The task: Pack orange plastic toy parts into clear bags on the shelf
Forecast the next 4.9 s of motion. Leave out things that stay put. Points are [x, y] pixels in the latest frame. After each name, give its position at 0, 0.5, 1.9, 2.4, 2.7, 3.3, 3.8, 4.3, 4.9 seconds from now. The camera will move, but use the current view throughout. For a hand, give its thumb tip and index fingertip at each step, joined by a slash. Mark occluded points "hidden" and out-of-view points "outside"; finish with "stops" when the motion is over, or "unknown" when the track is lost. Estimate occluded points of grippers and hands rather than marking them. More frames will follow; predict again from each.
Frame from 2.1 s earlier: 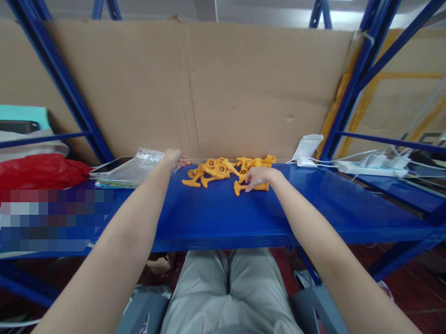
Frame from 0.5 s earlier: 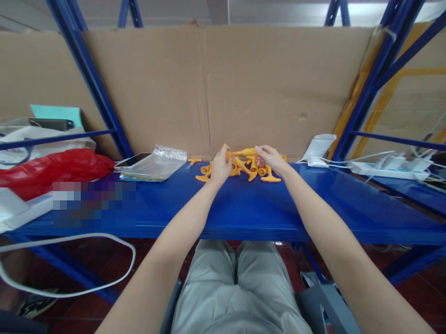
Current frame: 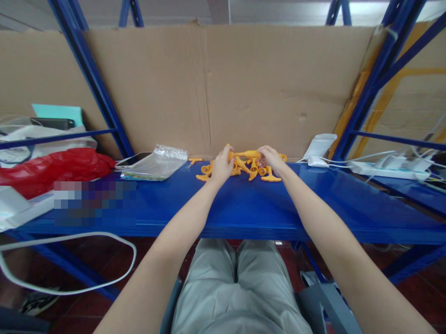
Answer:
orange plastic flared sleeve: [252, 154] [253, 164] [250, 160] [251, 162] [251, 161] [251, 160] [252, 160] [259, 156] [289, 162]
left hand: [232, 158]/[234, 150] [236, 160]/[241, 152] [233, 164]/[235, 156] [232, 160]/[234, 150] [232, 162]/[235, 153] [234, 164]/[235, 155] [239, 166]/[235, 161] stops
right hand: [255, 145]/[252, 153] [246, 166]/[252, 172] [248, 164]/[249, 160] [246, 165]/[245, 162] [248, 164]/[246, 161] [249, 164]/[248, 160] [252, 162]/[250, 160] [260, 158]/[255, 156] [284, 162]/[288, 159]

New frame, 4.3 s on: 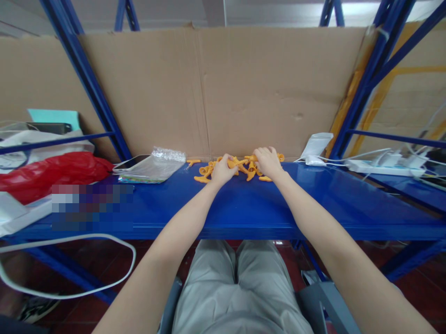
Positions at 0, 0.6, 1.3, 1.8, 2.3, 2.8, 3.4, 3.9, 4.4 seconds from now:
orange plastic T-handle: [232, 163] [233, 163] [234, 163] [234, 162] [236, 163] [236, 164] [230, 159] [234, 148] [238, 146]
orange plastic flared sleeve: [256, 157] [286, 162] [289, 166] [287, 163] [284, 161] [282, 158] stops
left hand: [236, 167]/[232, 161] [235, 167]/[232, 160] [235, 166]/[232, 160] [236, 166]/[233, 159] [237, 167]/[235, 160] [236, 168]/[236, 160] [229, 165]/[233, 154] [230, 160]/[232, 151] [240, 163]/[241, 166]
right hand: [257, 159]/[253, 156] [281, 162]/[285, 159] [286, 170]/[289, 168] unknown

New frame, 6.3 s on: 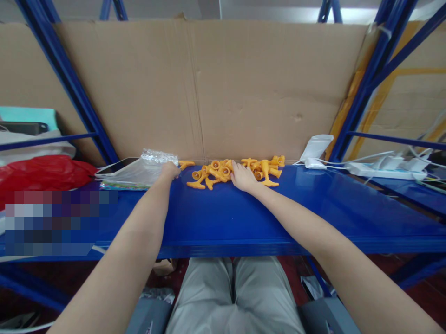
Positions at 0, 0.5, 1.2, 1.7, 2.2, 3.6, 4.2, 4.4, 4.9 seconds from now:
orange plastic T-handle: hidden hidden hidden [253, 179] [253, 181] [249, 179] [226, 159] [224, 156] [226, 160]
orange plastic flared sleeve: [229, 165] [229, 165] [233, 165] [252, 159] [250, 161] [254, 160] [246, 161] [246, 160] [249, 163]
left hand: [179, 171]/[179, 176] [181, 171]/[178, 173] [182, 170]/[182, 170] [183, 173]/[186, 170] [185, 172]/[187, 171] [250, 180]/[250, 172] [227, 166]/[230, 157] [223, 163]/[227, 154] [225, 165]/[229, 156]
right hand: [232, 173]/[232, 161] [232, 172]/[232, 161] [233, 168]/[231, 161] [248, 161]/[248, 157] [246, 166]/[247, 162] [248, 158]/[250, 149] [247, 162]/[247, 155] [245, 163]/[246, 159] [247, 167]/[247, 162]

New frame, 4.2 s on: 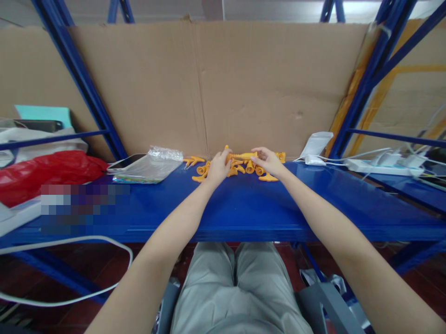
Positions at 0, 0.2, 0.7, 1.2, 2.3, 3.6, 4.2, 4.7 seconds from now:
orange plastic flared sleeve: [248, 156] [247, 156] [250, 159] [247, 156] [246, 158] [283, 141] [298, 166] [295, 166]
right hand: [248, 157]/[249, 150] [247, 158]/[248, 155] [249, 162]/[249, 157] [248, 156]/[249, 155] [247, 155]/[248, 157] [283, 147]/[285, 139] [296, 166]/[301, 160] [294, 169]/[296, 162]

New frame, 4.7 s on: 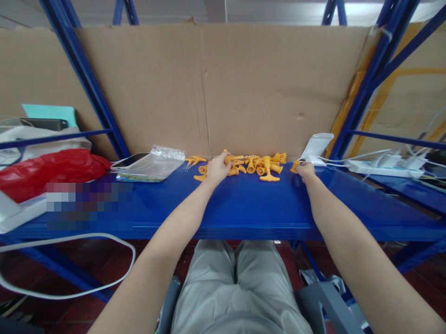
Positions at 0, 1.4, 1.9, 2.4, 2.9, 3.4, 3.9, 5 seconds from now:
orange plastic T-handle: [229, 159] [232, 157] [237, 156] [252, 144] [252, 148] [214, 135] [198, 155] hidden
orange plastic flared sleeve: [295, 167] [283, 159] stops
left hand: [229, 162]/[230, 155] [230, 162]/[234, 154] [232, 162]/[241, 155] [244, 160]/[242, 160] [247, 167]/[246, 171] [213, 152]/[216, 153] [197, 160]/[199, 163] [204, 159]/[205, 157]
right hand: [294, 170]/[297, 163] [289, 144]/[285, 139] [237, 164]/[243, 169] [245, 153]/[250, 155] [244, 156]/[246, 159] [259, 168]/[258, 169] [257, 171]/[255, 170] [257, 171]/[255, 168]

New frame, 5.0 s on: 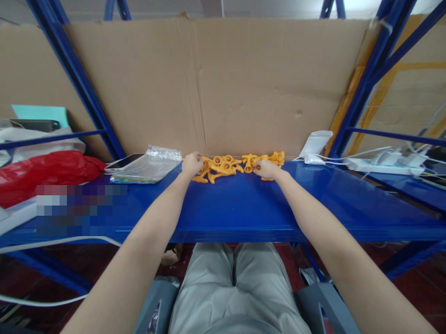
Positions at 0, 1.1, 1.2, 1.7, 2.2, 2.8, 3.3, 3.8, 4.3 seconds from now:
orange T-handle with sleeve: [202, 167] [225, 150] [230, 151] [245, 160] [242, 159] [236, 150] [237, 150] [236, 154] [240, 157]
left hand: [200, 159]/[202, 157] [219, 153]/[222, 150] [221, 155]/[226, 152] [248, 168]/[244, 165] [236, 166]/[237, 160] [223, 155]/[227, 146] [222, 154]/[226, 145] [222, 157]/[226, 148] [224, 158]/[230, 150]
right hand: [255, 171]/[252, 168] [255, 164]/[252, 163] [253, 160]/[250, 153] [252, 159]/[245, 153] [250, 157]/[241, 148] [248, 153]/[241, 144] [248, 142]/[246, 149] [245, 147]/[250, 157] [246, 154]/[249, 161]

